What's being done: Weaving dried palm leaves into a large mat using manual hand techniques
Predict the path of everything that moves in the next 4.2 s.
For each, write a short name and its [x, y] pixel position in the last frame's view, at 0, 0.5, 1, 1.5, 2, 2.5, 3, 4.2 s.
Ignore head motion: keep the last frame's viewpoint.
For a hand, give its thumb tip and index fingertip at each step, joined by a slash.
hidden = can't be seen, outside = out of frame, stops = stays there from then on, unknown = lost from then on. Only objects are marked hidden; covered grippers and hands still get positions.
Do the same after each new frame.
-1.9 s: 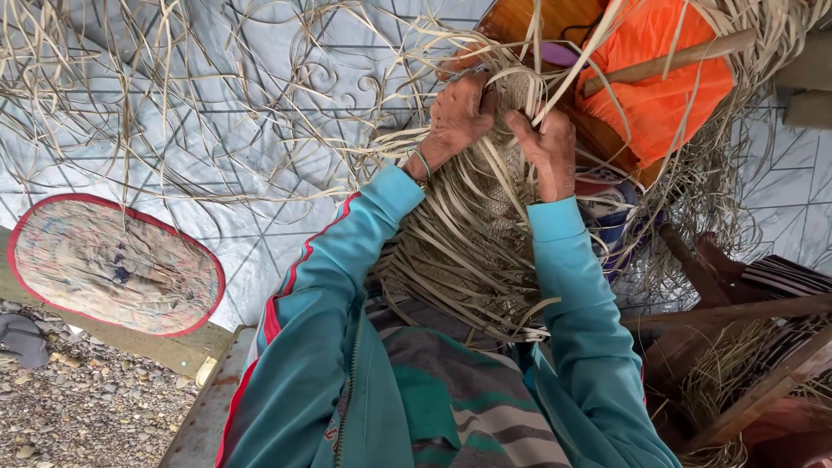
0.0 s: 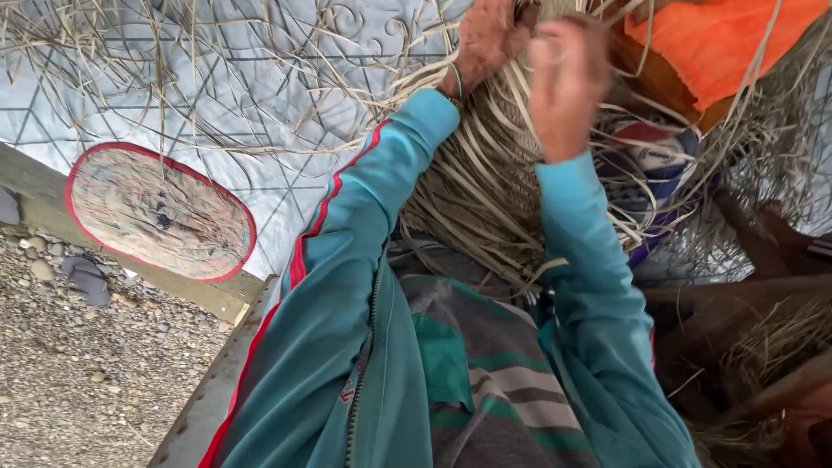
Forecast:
partly woven palm leaf mat: [491, 156] [512, 157] [514, 155] [505, 161] [496, 169] [493, 152] [485, 139] [427, 228]
right hand: [554, 36]/[552, 30] [564, 79]/[590, 71] unknown

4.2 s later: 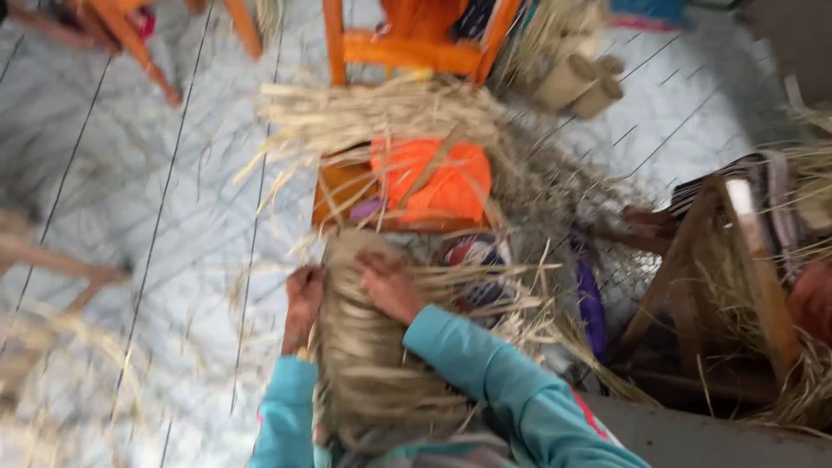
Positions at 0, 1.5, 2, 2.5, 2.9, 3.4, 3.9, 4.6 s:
partly woven palm leaf mat: [374, 338] [384, 263] [385, 257] [414, 289] [416, 290] [405, 279] [411, 278] [392, 278]
left hand: [322, 264]/[322, 269] [358, 164]/[369, 168] [360, 167]/[365, 170] [399, 171]/[407, 170] [382, 178]/[389, 156] [366, 154]/[371, 156] [388, 176]/[395, 171] [368, 180]/[372, 179]
right hand: [362, 275]/[356, 258] [361, 174]/[364, 172] [379, 180]/[392, 182] [396, 193]/[399, 192] [385, 154]/[386, 160] [366, 168]/[365, 163] [384, 180]/[392, 188] [373, 187]/[382, 178]

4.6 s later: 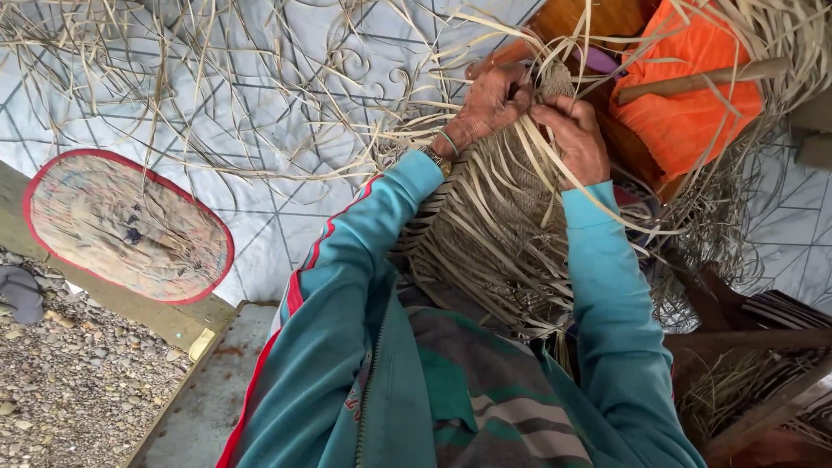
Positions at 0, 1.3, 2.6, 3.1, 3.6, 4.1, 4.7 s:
left hand: [526, 100]/[520, 103] [525, 100]/[529, 96] [526, 83]/[525, 92] [533, 91]/[530, 87] [525, 82]/[533, 84] [544, 127]/[556, 113] [556, 93]/[552, 91]
right hand: [536, 108]/[541, 104] [559, 66]/[558, 68] [545, 100]/[550, 99] [557, 53]/[556, 52] [549, 78]/[553, 76] [563, 120]/[579, 113] [579, 65]/[575, 72]

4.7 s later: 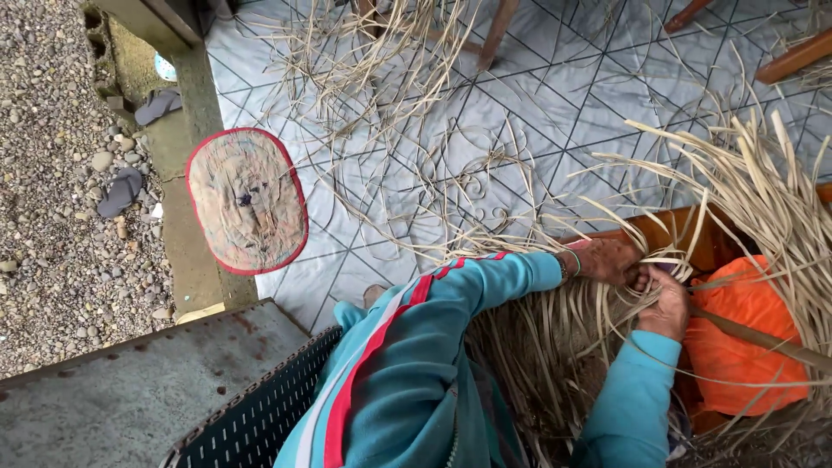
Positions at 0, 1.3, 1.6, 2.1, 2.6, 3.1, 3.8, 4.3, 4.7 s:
partly woven palm leaf mat: [553, 354] [579, 348] [564, 335] [556, 329] [567, 326] [572, 332] [565, 333] [584, 328] [579, 331]
left hand: [627, 273]/[624, 271] [641, 285]/[641, 286] [630, 271]/[631, 267] [638, 258]/[635, 261] [641, 268]/[636, 260] [638, 273]/[630, 265] [649, 282]/[647, 272] [666, 288]/[650, 289] [670, 283]/[676, 283]
right hand: [652, 263]/[647, 267] [697, 301]/[713, 298] [635, 275]/[652, 269] [610, 308]/[628, 284] [628, 294]/[651, 283] [628, 323]/[638, 325] [628, 450]/[612, 408] [687, 312]/[670, 299] [689, 319]/[679, 321]

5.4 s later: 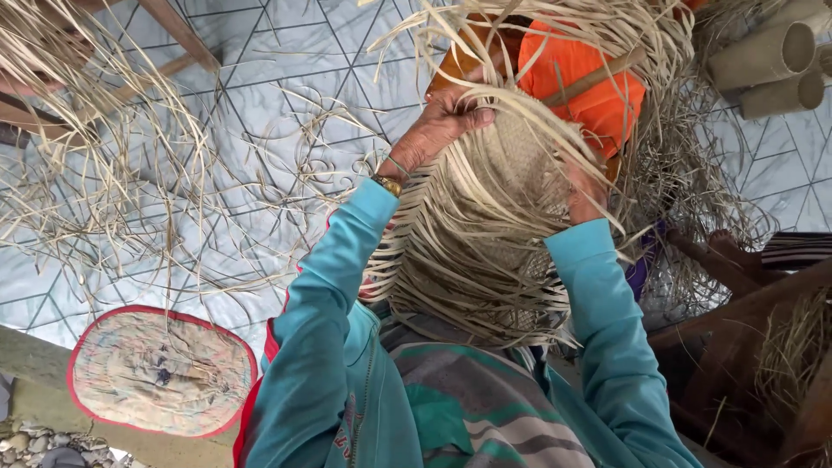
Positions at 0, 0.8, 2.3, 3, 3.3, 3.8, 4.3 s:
partly woven palm leaf mat: [487, 221] [460, 219] [438, 217] [437, 220] [441, 221] [442, 227] [438, 231]
left hand: [492, 116]/[494, 81] [451, 123]/[443, 100] [428, 136]/[408, 137] [404, 141]/[416, 128] [407, 138]/[420, 136] [416, 137]/[423, 136] [413, 139]/[418, 141]
right hand: [552, 136]/[567, 129] [461, 124]/[451, 105] [435, 169]/[437, 143] [435, 151]/[434, 141] [424, 151]/[433, 149] [420, 120]/[419, 124] [425, 129]/[427, 125]

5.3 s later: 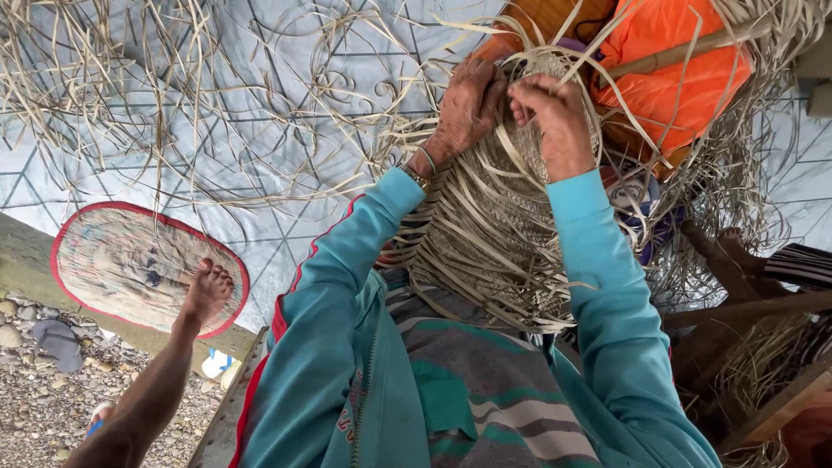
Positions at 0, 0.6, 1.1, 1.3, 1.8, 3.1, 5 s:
left hand: [498, 83]/[496, 89] [492, 89]/[498, 89] [503, 87]/[514, 75] [498, 86]/[506, 95] [514, 86]/[507, 92] [525, 85]/[519, 87] [531, 88]/[529, 83]
right hand: [516, 91]/[512, 96] [516, 83]/[513, 67] [512, 106]/[516, 104] [525, 100]/[528, 94] [532, 85]/[533, 86] [528, 104]/[530, 102] [551, 93]/[567, 119]

